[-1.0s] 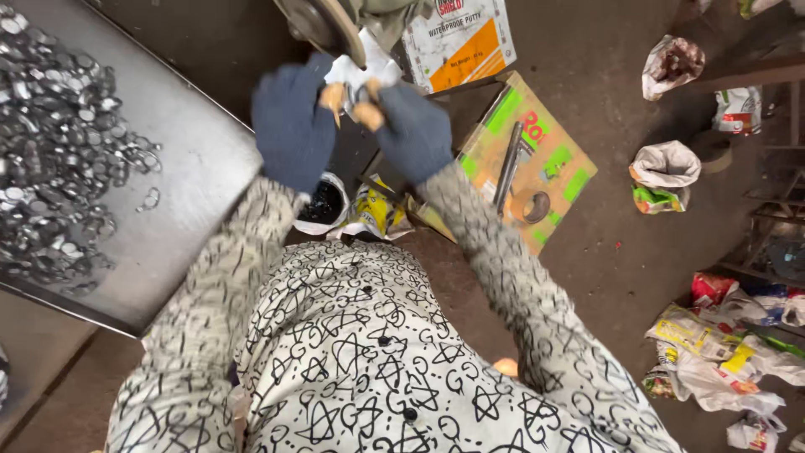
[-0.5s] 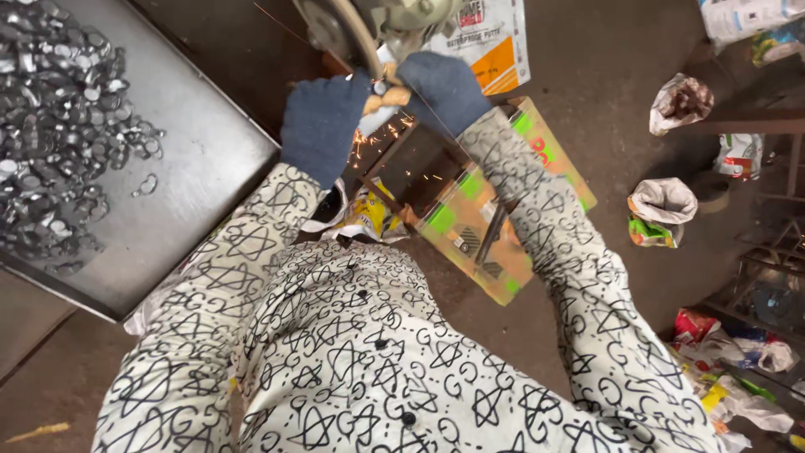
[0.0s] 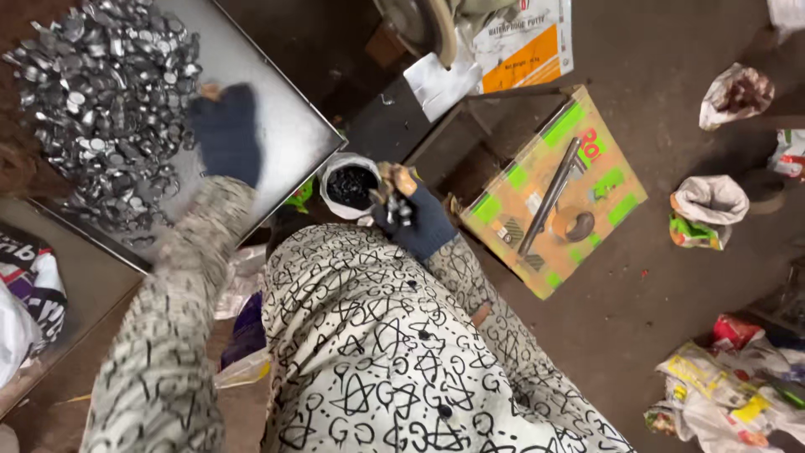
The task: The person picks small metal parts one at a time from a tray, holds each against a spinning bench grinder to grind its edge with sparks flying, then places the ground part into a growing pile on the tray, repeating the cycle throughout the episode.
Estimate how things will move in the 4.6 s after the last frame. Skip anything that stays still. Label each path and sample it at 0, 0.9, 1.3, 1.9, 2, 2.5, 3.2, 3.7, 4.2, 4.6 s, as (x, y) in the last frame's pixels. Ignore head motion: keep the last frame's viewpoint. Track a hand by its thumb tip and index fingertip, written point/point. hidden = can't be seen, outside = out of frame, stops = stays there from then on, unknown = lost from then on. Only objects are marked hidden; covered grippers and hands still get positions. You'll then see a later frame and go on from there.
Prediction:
small shiny metal part: hidden hidden hidden hidden hidden (413, 125) (439, 73) hidden hidden hidden
small shiny metal part: hidden hidden hidden hidden hidden hidden hidden hidden (374, 159) (434, 87)
handful of small metal parts: (398, 209) (422, 191) (432, 184) (407, 222) (404, 222) hidden hidden (429, 197) hidden hidden
left hand: (264, 114)/(260, 96) (412, 81)/(412, 65) (405, 131)/(386, 105) (229, 58)/(179, 12) (225, 44)/(185, 5) (400, 130)/(407, 98) (409, 83)/(408, 62) (364, 108)/(348, 77) (356, 148)/(351, 102) (420, 92)/(419, 59)
right hand: (401, 175)/(388, 171) (444, 83)/(459, 67) (451, 139)/(432, 134) (422, 188)/(404, 185) (415, 190)/(397, 188) (420, 147)/(407, 149) (442, 88)/(453, 65) (432, 153)/(415, 159) (366, 181)/(378, 137) (425, 109)/(445, 95)

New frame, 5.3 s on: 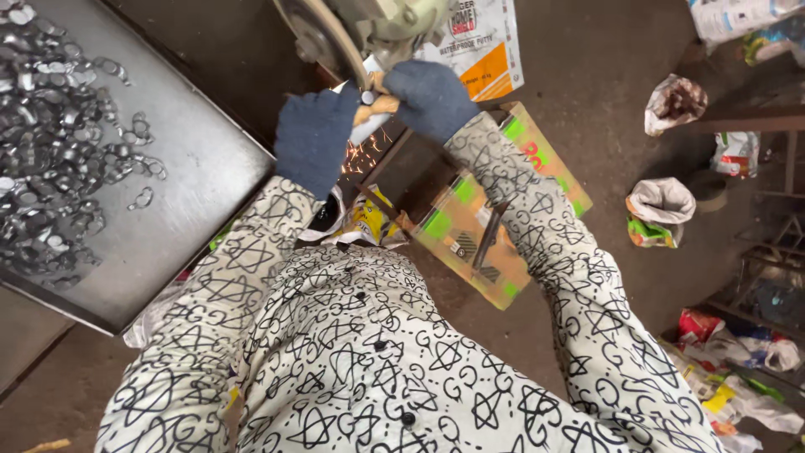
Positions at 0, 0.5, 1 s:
left hand: (358, 112)/(352, 88) (182, 105)/(129, 80) (333, 151)/(333, 115)
right hand: (382, 103)/(379, 87) (348, 185)/(329, 188) (344, 168)/(351, 140)

